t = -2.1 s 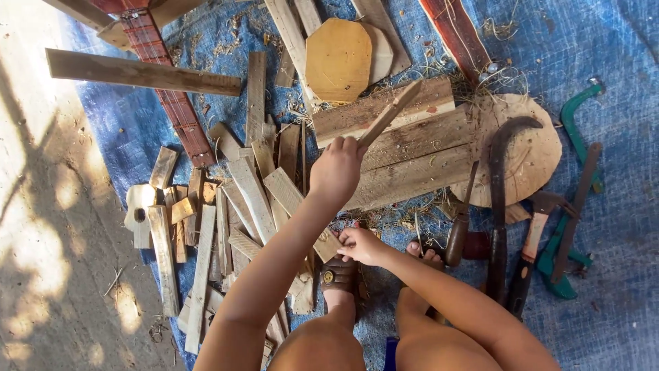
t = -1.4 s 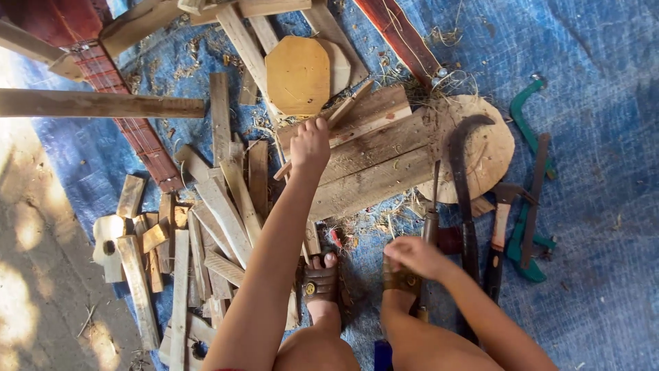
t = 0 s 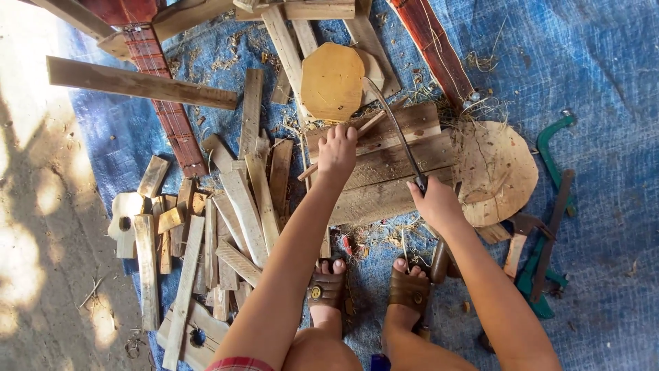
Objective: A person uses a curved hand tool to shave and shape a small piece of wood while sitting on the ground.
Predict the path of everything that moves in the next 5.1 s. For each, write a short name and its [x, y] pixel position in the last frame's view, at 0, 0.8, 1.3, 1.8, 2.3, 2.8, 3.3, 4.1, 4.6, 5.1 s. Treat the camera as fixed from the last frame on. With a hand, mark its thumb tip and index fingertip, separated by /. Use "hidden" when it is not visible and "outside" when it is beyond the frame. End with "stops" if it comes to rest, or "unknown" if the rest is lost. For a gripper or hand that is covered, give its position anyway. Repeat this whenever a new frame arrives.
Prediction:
long-handled curved billhook: [431, 202] [426, 194] [427, 191] [435, 188] [443, 188] [455, 187] [437, 190] [424, 196] [438, 181] [440, 187]
right hand: [410, 186]/[424, 197] [409, 177]/[425, 188] [404, 168]/[418, 187] [415, 168]/[429, 188] [425, 165]/[434, 184] [434, 164]/[450, 184] [416, 173]/[431, 189] [407, 177]/[418, 200] [412, 170]/[435, 164] [444, 212]/[466, 196]

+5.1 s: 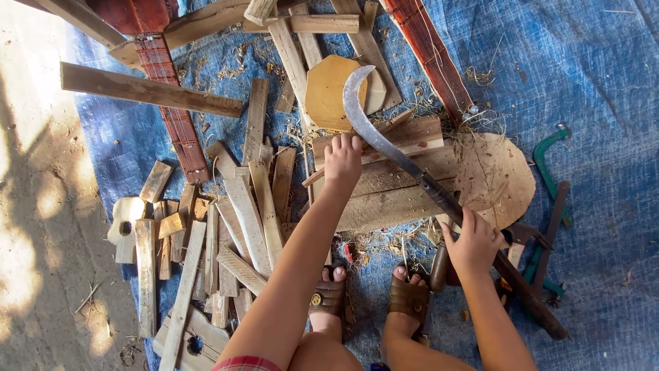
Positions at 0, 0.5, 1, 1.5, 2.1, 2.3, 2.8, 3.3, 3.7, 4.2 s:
long-handled curved billhook: [441, 198] [431, 215] [435, 213] [442, 207] [435, 213] stops
right hand: [444, 223]/[466, 207] [427, 240]/[435, 238] [429, 242]/[424, 245] [436, 226]/[451, 230] [433, 229]/[445, 242] [430, 234]/[436, 248] [431, 238]/[445, 245] [424, 231]/[443, 241] [427, 230]/[435, 242] [427, 235]/[439, 245]

